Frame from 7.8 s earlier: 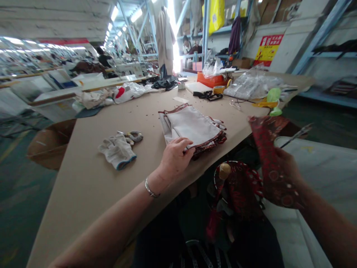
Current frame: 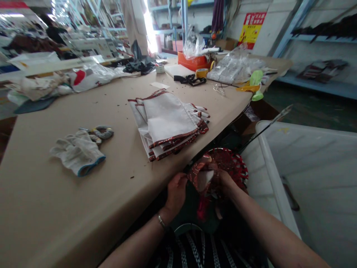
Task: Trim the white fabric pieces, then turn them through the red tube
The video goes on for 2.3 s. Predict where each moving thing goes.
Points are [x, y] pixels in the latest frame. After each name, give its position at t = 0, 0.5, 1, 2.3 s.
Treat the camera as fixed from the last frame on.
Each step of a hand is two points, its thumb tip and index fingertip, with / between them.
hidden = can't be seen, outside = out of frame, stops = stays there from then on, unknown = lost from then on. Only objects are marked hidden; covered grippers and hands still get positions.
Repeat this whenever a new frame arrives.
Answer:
red patterned pouch with white lining: [204, 177] [226, 143] [232, 163] [225, 196]
left hand: [188, 175]/[190, 178] [187, 165]/[191, 167] [158, 145]/[162, 138] [150, 151]/[152, 150]

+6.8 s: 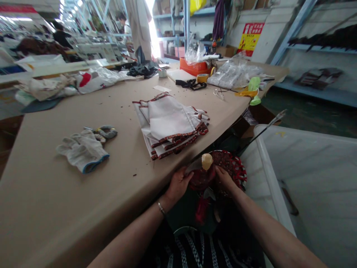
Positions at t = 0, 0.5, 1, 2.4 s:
red patterned pouch with white lining: [202, 176] [239, 106] [224, 177] [229, 167]
red patterned pouch with white lining: [169, 118] [169, 118] [169, 118] [161, 120]
left hand: [194, 173]/[196, 175] [141, 116]/[165, 123] [162, 144]/[163, 138] [153, 147]/[157, 148]
right hand: [213, 164]/[211, 162] [237, 125]/[232, 118] [229, 163]/[231, 159] [159, 145]/[158, 143]

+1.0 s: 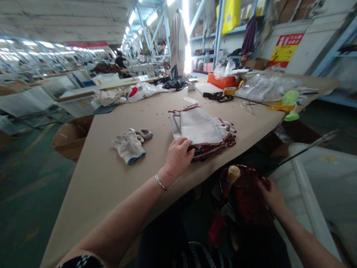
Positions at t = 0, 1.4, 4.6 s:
red patterned pouch with white lining: [250, 195] [257, 184] [257, 184]
red patterned pouch with white lining: [200, 127] [194, 128] [225, 185]
left hand: [192, 149]/[193, 144] [184, 150]/[187, 152] [213, 179]/[210, 182]
right hand: [257, 180]/[259, 176] [190, 149]/[189, 147] [241, 185]/[237, 182]

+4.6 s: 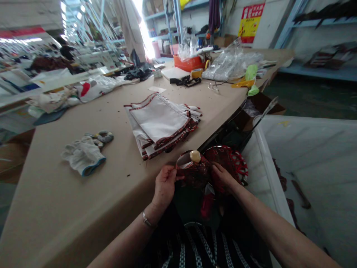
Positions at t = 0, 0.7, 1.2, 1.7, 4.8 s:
red patterned pouch with white lining: [194, 171] [193, 170] [205, 138] [226, 170] [212, 184]
red patterned pouch with white lining: [161, 118] [161, 118] [161, 118] [161, 118] [200, 166]
left hand: [178, 170]/[177, 173] [181, 171]/[181, 173] [156, 155]/[161, 157] [160, 144]/[163, 144] [191, 168]/[193, 160]
right hand: [211, 167]/[209, 164] [206, 165]/[204, 164] [212, 123]/[209, 125] [231, 150]/[232, 151] unknown

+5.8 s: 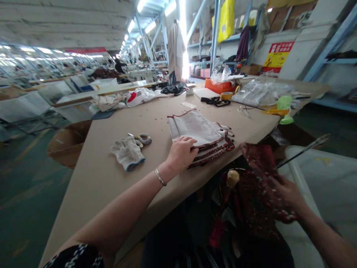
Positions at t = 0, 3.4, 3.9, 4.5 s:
red patterned pouch with white lining: [196, 128] [259, 200] [257, 224] [257, 224]
red patterned pouch with white lining: hidden [190, 131] [186, 133] [195, 166]
left hand: [195, 147]/[197, 144] [191, 150]/[192, 144] [185, 145]/[190, 146] [194, 177]/[190, 176]
right hand: [267, 181]/[268, 182] [261, 184]/[260, 183] [197, 147]/[194, 142] [219, 200]/[211, 202]

